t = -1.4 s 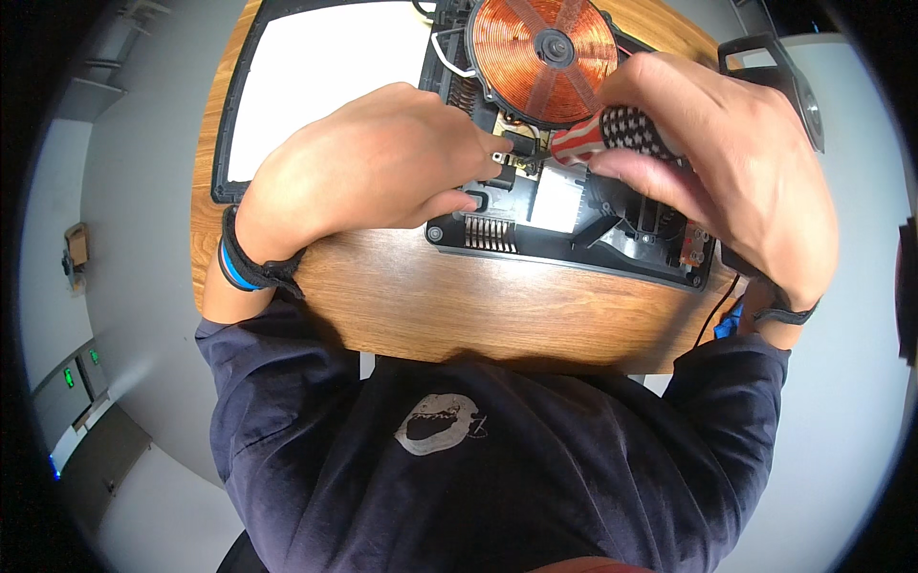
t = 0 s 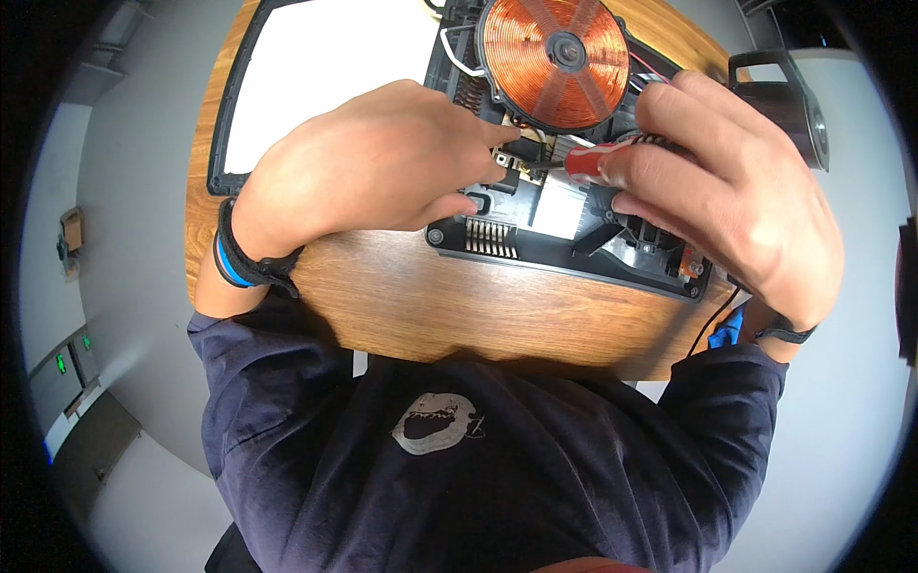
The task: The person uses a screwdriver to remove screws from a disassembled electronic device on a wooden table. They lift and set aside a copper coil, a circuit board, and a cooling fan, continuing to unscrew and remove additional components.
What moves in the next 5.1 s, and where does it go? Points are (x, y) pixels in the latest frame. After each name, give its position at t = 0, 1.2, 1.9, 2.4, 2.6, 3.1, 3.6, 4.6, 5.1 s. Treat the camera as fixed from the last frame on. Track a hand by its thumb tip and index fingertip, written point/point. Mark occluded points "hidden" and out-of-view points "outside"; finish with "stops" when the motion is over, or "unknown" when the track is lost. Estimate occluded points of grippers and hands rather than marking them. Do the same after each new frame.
stars-and-stripes screwdriver: (600, 159) (599, 163) (697, 134) (692, 173) (702, 178) (711, 173) (730, 151) (673, 63) (670, 68)
round copper coil: (555, 54) (555, 54) (555, 54) (543, 48) (564, 45) (617, 167) (612, 164) (618, 172) (618, 172)
left hand: (457, 201)/(485, 167) (446, 165)/(487, 153) (494, 65)/(527, 19) (516, 5)/outside (551, 4)/outside (546, 203)/(578, 173) (519, 110)/(577, 90) (475, 113)/(507, 93) (446, 106)/(511, 85)
right hand: (628, 199)/(623, 159) (627, 215)/(614, 183) (741, 172)/(744, 127) (722, 212)/(718, 161) (731, 217)/(732, 178) (737, 206)/(741, 172) (749, 187)/(757, 154) (711, 88)/(698, 51) (718, 92)/(696, 56)

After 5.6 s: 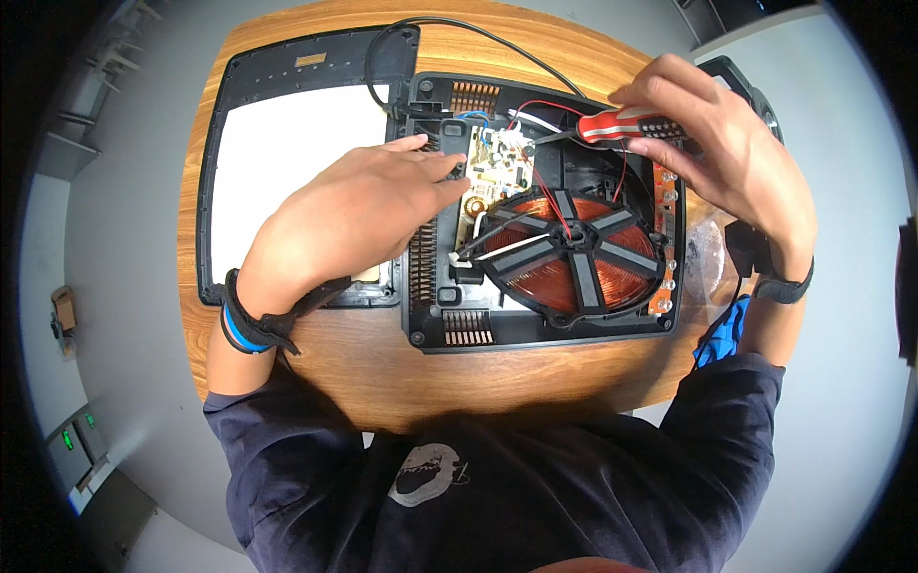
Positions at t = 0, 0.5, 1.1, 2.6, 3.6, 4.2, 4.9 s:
stars-and-stripes screwdriver: (605, 126) (584, 111) (592, 117) (593, 111) (586, 135) (608, 131) (607, 128)
left hand: (403, 206)/(458, 174) (408, 202)/(455, 173) (412, 199)/(458, 173) (427, 199)/(457, 174) stops
right hand: (639, 141)/(628, 100) (608, 121)/(605, 84) (632, 129)/(619, 103) (631, 136)/(599, 106) (620, 158)/(601, 137) (638, 148)/(625, 102) (640, 146)/(628, 106)

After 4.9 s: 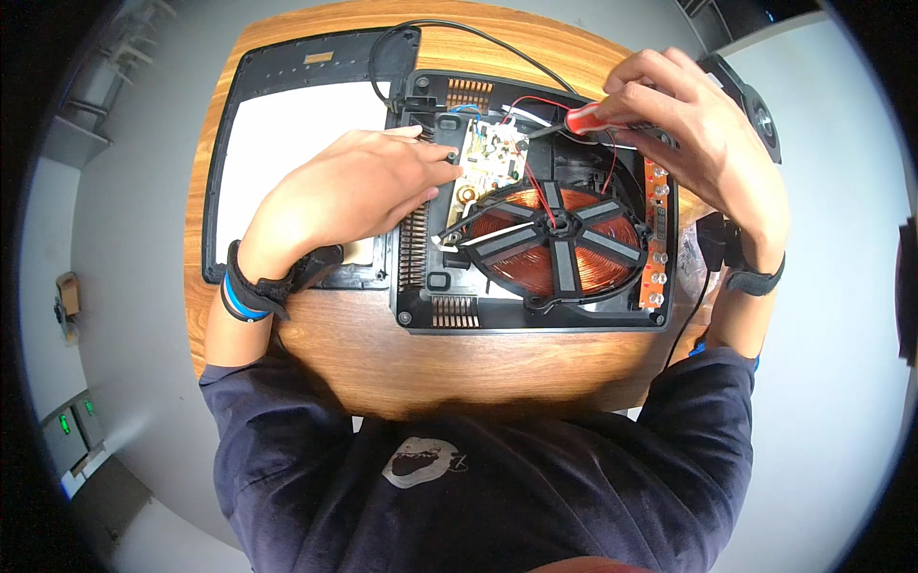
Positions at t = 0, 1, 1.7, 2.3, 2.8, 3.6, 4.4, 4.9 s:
stars-and-stripes screwdriver: (588, 119) (581, 112) (590, 128) (636, 159) (626, 179) (627, 204) stops
left hand: (426, 190)/(447, 168) (428, 189)/(449, 169) (427, 190)/(446, 171) (432, 189)/(456, 168) (428, 190)/(453, 169) (500, 133)/(509, 129) (512, 131)/(510, 127) (532, 137)/(528, 122)
right hand: (621, 135)/(608, 97) (610, 128)/(593, 105) (629, 141)/(613, 115) (669, 184)/(685, 165) (652, 201)/(655, 172) (662, 239)/(654, 206) (661, 244)/(654, 210) (663, 235)/(659, 206)

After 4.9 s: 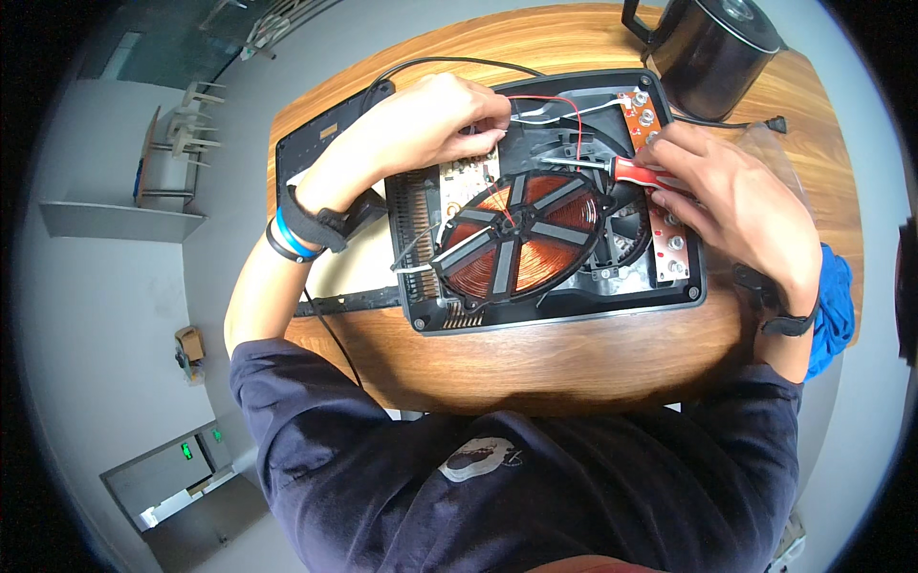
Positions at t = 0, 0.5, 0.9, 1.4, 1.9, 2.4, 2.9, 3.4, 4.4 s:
stars-and-stripes screwdriver: (628, 170) (639, 170) (647, 170) (647, 170) (647, 170) (643, 164) (671, 148) stops
round copper coil: (519, 235) (519, 235) (519, 235) (531, 234) (527, 235) (527, 235) (528, 234) (526, 206) (409, 139)
left hand: (497, 138)/(491, 125) (551, 192)/(562, 169) (507, 191)/(545, 167) (455, 236)/(508, 194) (449, 237)/(509, 182) (450, 238)/(483, 166) (509, 330)/(576, 248) (511, 289)/(556, 219) (372, 163)/(362, 88)
right hand: (667, 193)/(650, 161) (586, 184)/(597, 165) (601, 170)/(618, 156) (759, 177)/(756, 161) (720, 171)/(723, 143) (676, 183)/(665, 150) (702, 168)/(700, 137) (709, 165)/(704, 134) (701, 162)/(705, 129)

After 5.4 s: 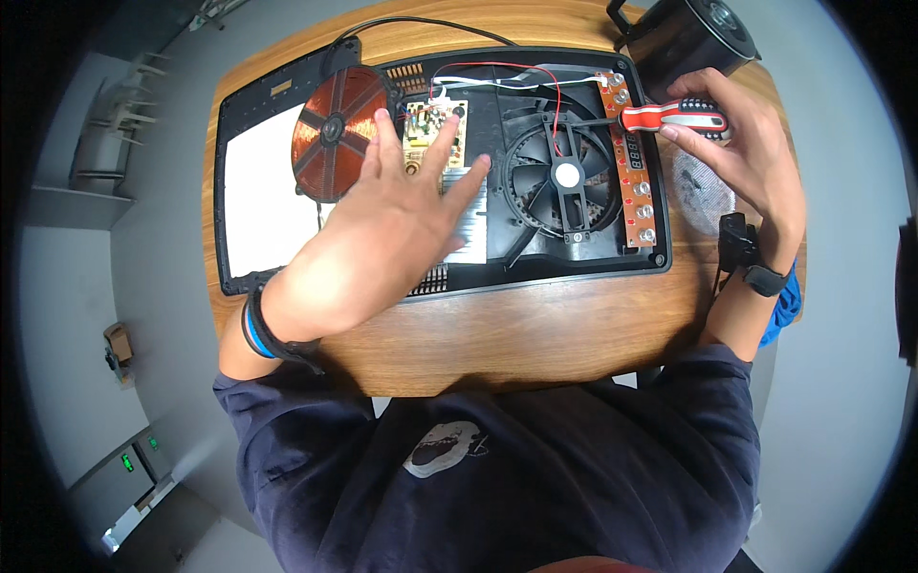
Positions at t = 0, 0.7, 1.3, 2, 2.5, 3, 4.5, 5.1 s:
stars-and-stripes screwdriver: (653, 117) (670, 117) (674, 214) (646, 207) (623, 212) (630, 189) (646, 193) (670, 195)
left hand: (451, 232)/(479, 157) (486, 254)/(563, 231) (503, 271)/(567, 228) (479, 283)/(537, 225) stops
right hand: (667, 130)/(677, 92) (689, 132)/(693, 97) (697, 241)/(704, 200) (644, 227)/(654, 186) (642, 240)/(617, 196) (635, 206)/(661, 157) (670, 217)/(647, 168) (704, 209)/(680, 171)

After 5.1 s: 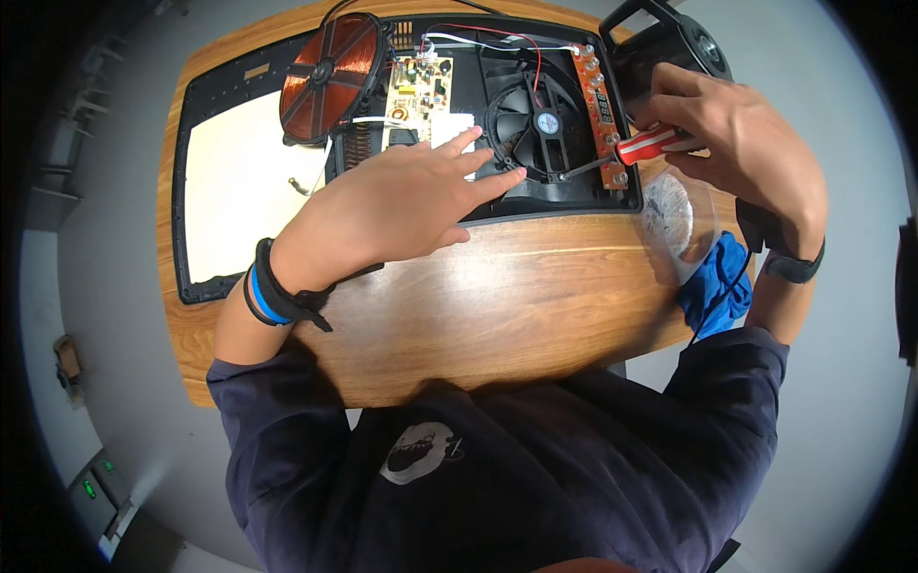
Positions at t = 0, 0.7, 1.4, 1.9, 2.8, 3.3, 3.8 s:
stars-and-stripes screwdriver: (641, 146) (649, 153) (647, 140) (650, 162) (650, 168) (588, 188) hidden
left hand: (458, 233)/(518, 171) (459, 234)/(515, 170) (514, 195)/(550, 182) (540, 190)/(553, 183) (543, 189)/(554, 179) (483, 204)/(505, 190) (526, 211)/(548, 202)
right hand: (675, 151)/(653, 115) (687, 160)/(665, 121) (669, 164)/(668, 134) (671, 182)/(674, 157) (672, 189)/(674, 164) (617, 204)/(614, 175) (569, 214)/(572, 189)

